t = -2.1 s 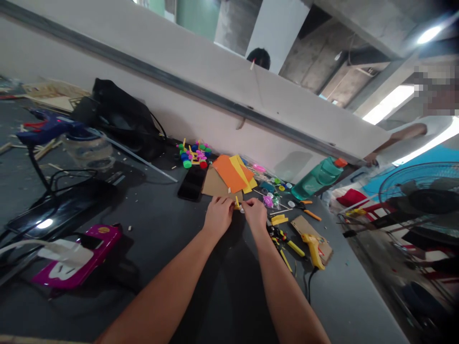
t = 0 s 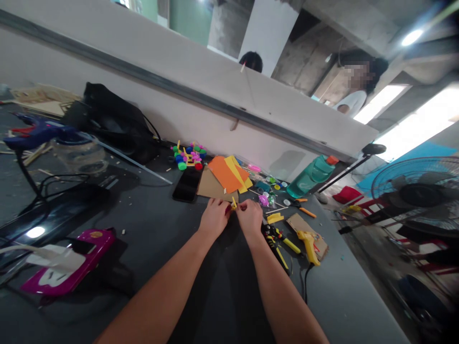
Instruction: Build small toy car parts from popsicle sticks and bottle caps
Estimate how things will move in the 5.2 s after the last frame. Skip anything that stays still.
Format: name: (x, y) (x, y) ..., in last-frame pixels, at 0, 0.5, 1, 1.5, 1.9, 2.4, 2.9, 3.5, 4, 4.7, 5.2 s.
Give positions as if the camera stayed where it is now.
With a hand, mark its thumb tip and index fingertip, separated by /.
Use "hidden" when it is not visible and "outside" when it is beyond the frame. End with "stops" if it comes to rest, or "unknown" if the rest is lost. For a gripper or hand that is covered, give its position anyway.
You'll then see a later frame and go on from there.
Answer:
short popsicle stick piece: (237, 205) (254, 195) (259, 226) stops
left hand: (230, 210)/(230, 208) (227, 207)/(227, 197) (254, 221)/(253, 231) (259, 230)/(253, 238) (260, 229)/(256, 236) (260, 231)/(256, 238) (259, 232)/(256, 240) (259, 233)/(255, 241) (259, 230)/(254, 238) stops
right hand: (241, 206)/(241, 209) (256, 192)/(255, 196) (263, 225)/(263, 229) (262, 229)/(259, 223) (264, 227)/(261, 226) stops

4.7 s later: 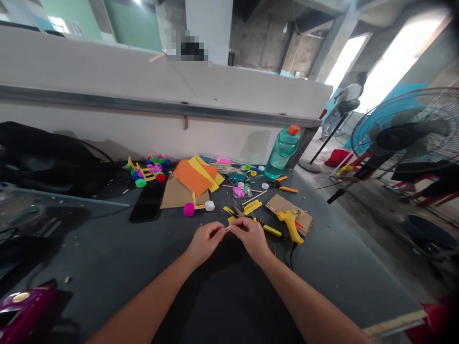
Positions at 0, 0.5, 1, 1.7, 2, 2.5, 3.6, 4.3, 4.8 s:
short popsicle stick piece: (228, 228) (229, 228) (215, 215) stops
yellow hot glue gun: (290, 223) (290, 223) (288, 220) (273, 208) (252, 222) (250, 225) (244, 234) stops
left hand: (226, 229)/(226, 237) (226, 230)/(225, 236) (213, 220)/(214, 225) (216, 223)/(215, 229) (214, 222)/(214, 228) stops
right hand: (231, 226)/(230, 226) (232, 226)/(230, 225) (288, 218)/(298, 216) (260, 219)/(258, 216) (239, 230)/(239, 229) (239, 238)/(239, 235) (235, 248)/(236, 254) stops

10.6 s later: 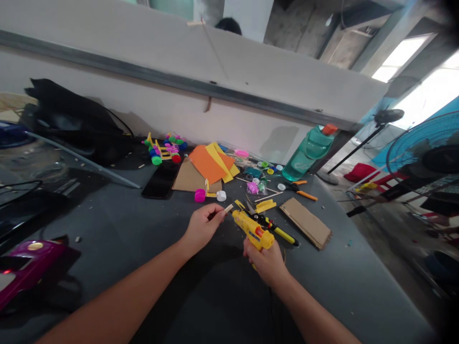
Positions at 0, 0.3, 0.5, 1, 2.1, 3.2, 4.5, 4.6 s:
short popsicle stick piece: (228, 208) (230, 212) (229, 211) (235, 217) (240, 232) stops
yellow hot glue gun: (254, 231) (289, 217) (312, 207) (308, 222) (309, 227) stops
left hand: (224, 212)/(225, 216) (228, 214)/(226, 221) (228, 215)/(224, 222) (233, 220)/(230, 226) (237, 233)/(235, 241) (237, 232)/(239, 233) stops

